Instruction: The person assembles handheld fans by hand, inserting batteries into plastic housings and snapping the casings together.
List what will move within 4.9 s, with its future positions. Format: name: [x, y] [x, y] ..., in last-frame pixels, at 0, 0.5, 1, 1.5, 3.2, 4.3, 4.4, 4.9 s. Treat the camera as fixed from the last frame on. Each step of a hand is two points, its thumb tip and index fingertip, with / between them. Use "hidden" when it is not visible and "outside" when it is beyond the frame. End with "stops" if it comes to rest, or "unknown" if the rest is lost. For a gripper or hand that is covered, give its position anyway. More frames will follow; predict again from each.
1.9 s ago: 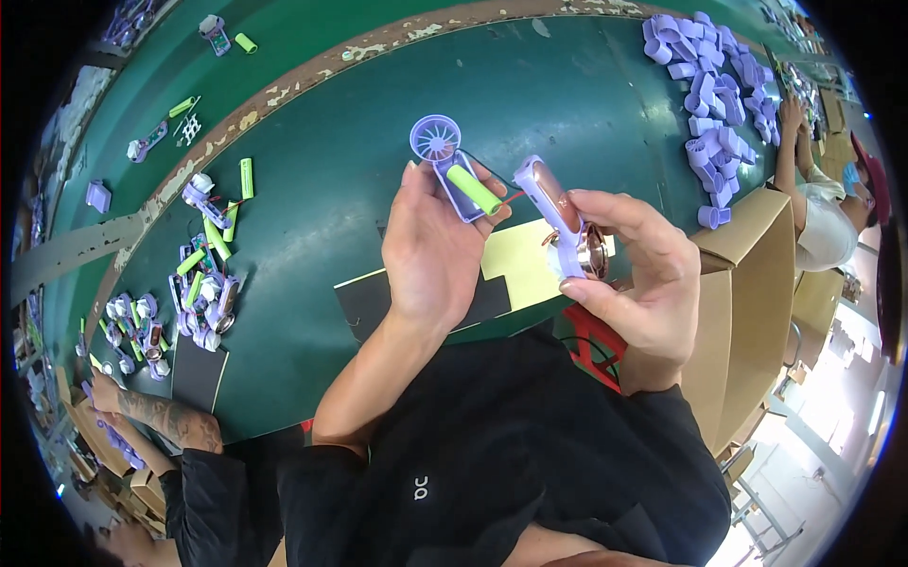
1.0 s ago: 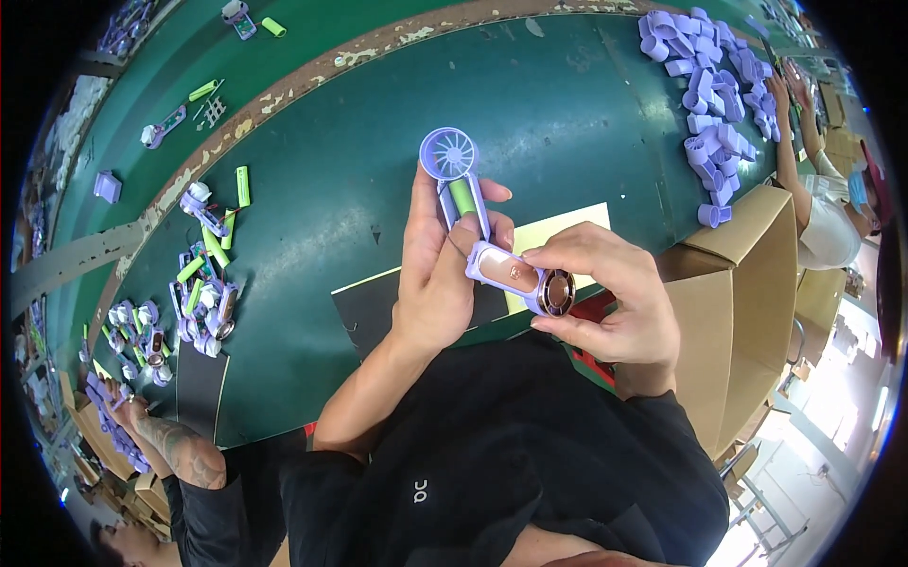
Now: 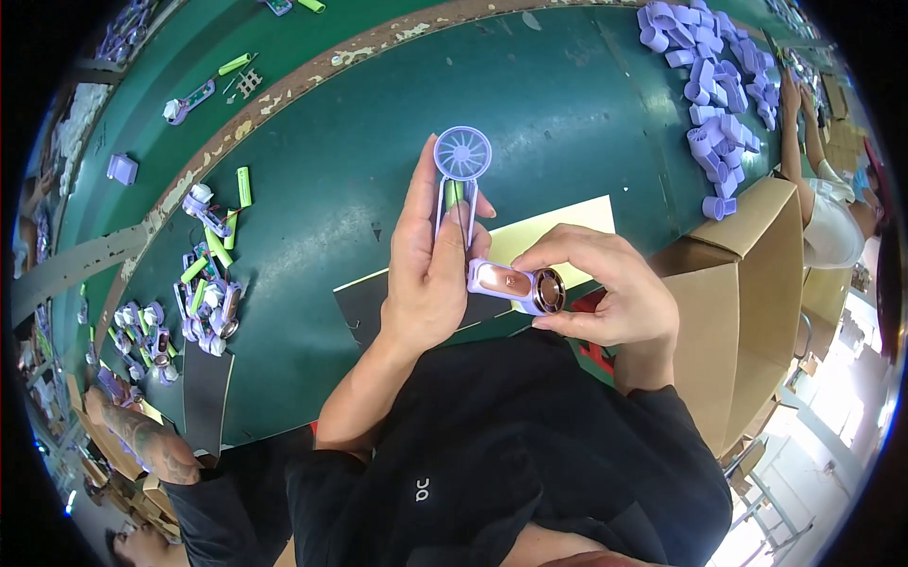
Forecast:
purple fan housing with round grille: [460, 179] [460, 180] [469, 190] [452, 190] [438, 192] [425, 186] [425, 184] [432, 187]
purple and rose-gold fan cover with motor: [516, 285] [536, 255] [538, 254] [516, 250] [499, 245] [477, 230] stops
green cylindrical battery: [454, 197] [461, 209] [468, 216] hidden [436, 210] [431, 201] [430, 199] [433, 212]
left hand: [455, 215]/[434, 140] [456, 237]/[433, 144] [481, 245]/[453, 163] [453, 233]/[416, 157] [445, 217]/[399, 150] [439, 215]/[419, 156] [439, 211]/[410, 152] [420, 194]/[409, 154]
right hand: [547, 323]/[520, 268] [537, 279]/[518, 246] [523, 269]/[531, 226] [490, 218]/[495, 213] [467, 235]/[476, 238] [470, 276]/[475, 203] [474, 268]/[474, 210] [493, 242]/[480, 210]

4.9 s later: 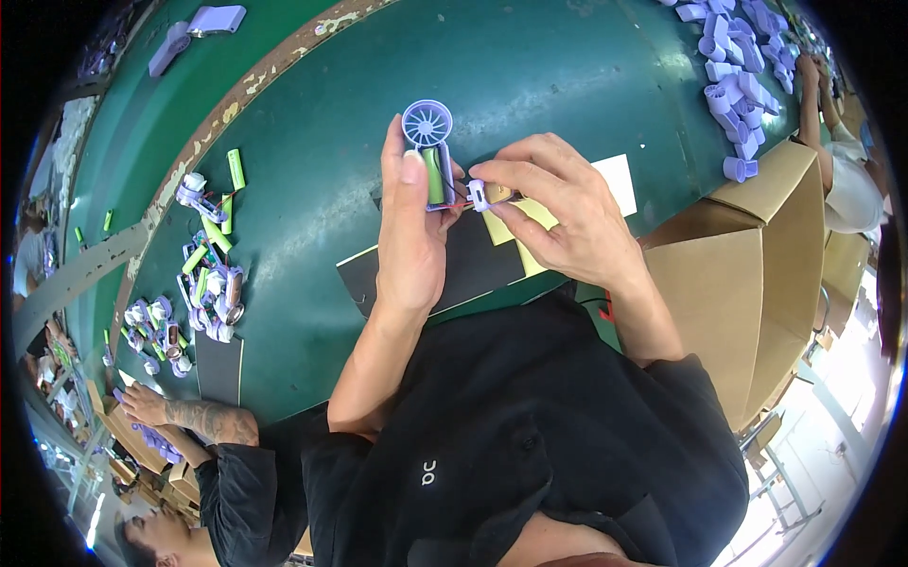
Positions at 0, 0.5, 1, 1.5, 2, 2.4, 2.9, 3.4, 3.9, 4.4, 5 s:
purple and rose-gold fan cover with motor: [485, 194] [471, 164] [475, 167] [498, 181] [504, 180] [514, 213] [510, 215] [500, 217] [494, 215] [488, 214] [491, 193]
green cylindrical battery: [433, 176] [434, 169] [424, 166] [444, 172] [447, 170] [450, 170] [447, 162] hidden hidden hidden [434, 147]
small black foam pad: hidden hidden hidden [518, 249] [537, 253] [471, 186] [462, 180] [451, 180] [447, 184] [448, 173] [436, 165]
left hand: [415, 158]/[404, 117] [444, 182]/[414, 118] [436, 182]/[385, 122] [466, 199]/[401, 118] [466, 198]/[399, 115] [471, 206]/[401, 119] [465, 208]/[404, 117] [458, 204]/[396, 119] [453, 203]/[397, 118] [442, 183]/[394, 113] [440, 178]/[392, 107]
right hand: [500, 205]/[483, 170] [495, 174]/[487, 141] [530, 247]/[524, 208] [519, 267]/[514, 238] [550, 264]/[568, 255] [495, 182]/[499, 178] [489, 167]/[489, 167] [465, 168]/[463, 165] [451, 172]/[447, 168] [449, 167]/[444, 161] [463, 160]/[454, 95]

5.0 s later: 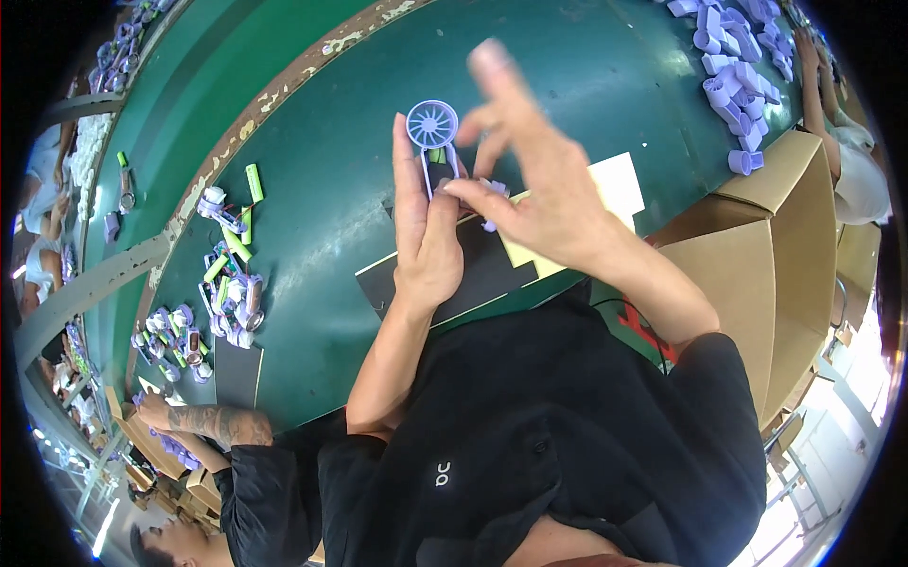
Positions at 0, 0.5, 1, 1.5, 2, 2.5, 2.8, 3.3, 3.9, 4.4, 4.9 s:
purple fan housing with round grille: [436, 149] [434, 153] [444, 153] [422, 141] [409, 133] [437, 144] [443, 149] [427, 132] [424, 128] [429, 143] [437, 151]
purple and rose-gold fan cover with motor: [494, 198] [489, 210] [497, 215] [475, 203] [477, 182] [501, 163] [497, 151] [474, 156] [463, 152] [478, 142] [475, 154]
green cylindrical battery: [437, 157] [437, 163] [447, 161] [423, 150] [414, 144] [439, 153] [448, 159] hidden hidden hidden hidden
small black foam pad: [440, 174] [440, 182] [454, 176] [425, 171] [419, 164] [444, 176] [452, 180] [443, 170] [433, 159] [453, 171] [456, 180]
left hand: [445, 186]/[396, 122] [454, 205]/[410, 122] [448, 193]/[411, 125] [434, 192]/[390, 118] [416, 215]/[372, 104] [447, 209]/[394, 116] [462, 213]/[411, 118] [437, 153]/[428, 110] [437, 169]/[411, 104] [443, 203]/[397, 115] [451, 202]/[406, 114]
right hand: [461, 166]/[447, 107] [475, 166]/[456, 99] [449, 172]/[436, 127] [495, 126]/[467, 79] [492, 163]/[472, 175] [522, 163]/[532, 108] [510, 142]/[516, 90] [490, 155]/[489, 97] [476, 149]/[480, 95] [485, 136]/[490, 83] [475, 144]/[487, 100]

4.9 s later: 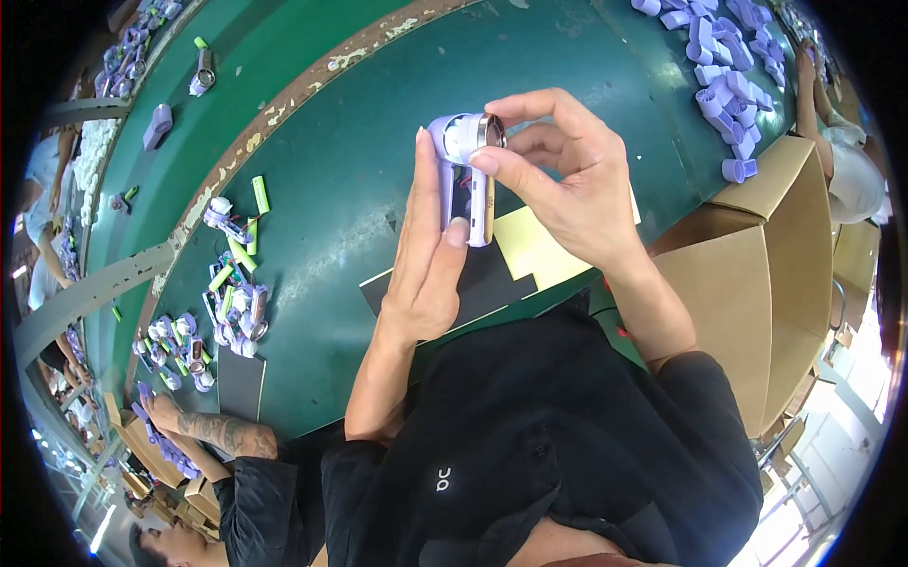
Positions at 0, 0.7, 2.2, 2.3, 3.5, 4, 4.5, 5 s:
purple fan housing with round grille: [443, 166] [437, 169] [514, 178] [519, 181] [505, 194] [502, 201] [489, 194] [526, 200]
purple and rose-gold fan cover with motor: [480, 170] [483, 169] [538, 199] [544, 204] [520, 184] [491, 169] [518, 195] [544, 234]
left hand: [455, 216]/[413, 129] [457, 227]/[436, 136] [516, 235]/[506, 176] [522, 235]/[507, 185] [492, 198]/[512, 204] [430, 161]/[518, 215] [490, 219]/[492, 193] [541, 238]/[509, 190]
right hand: [480, 160]/[491, 117] [488, 159]/[496, 115] [528, 98]/[513, 133] [536, 97]/[521, 136] [546, 60]/[514, 164] [526, 89]/[520, 192] [587, 78]/[500, 152] [545, 103]/[524, 152]

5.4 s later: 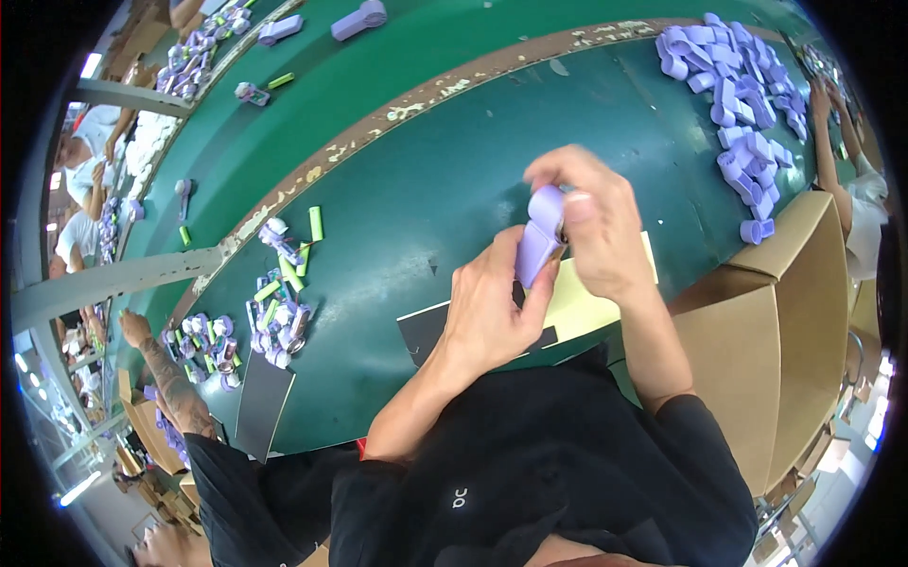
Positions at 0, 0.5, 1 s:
purple fan housing with round grille: [541, 234] [369, 216] [327, 207]
purple and rose-gold fan cover with motor: [560, 244] [352, 204] [307, 201]
left hand: [548, 272]/[529, 236] [359, 219]/[372, 205] [317, 216]/[329, 195]
right hand: [570, 187]/[538, 180] [607, 210]/[588, 209] [579, 213]/[573, 213]

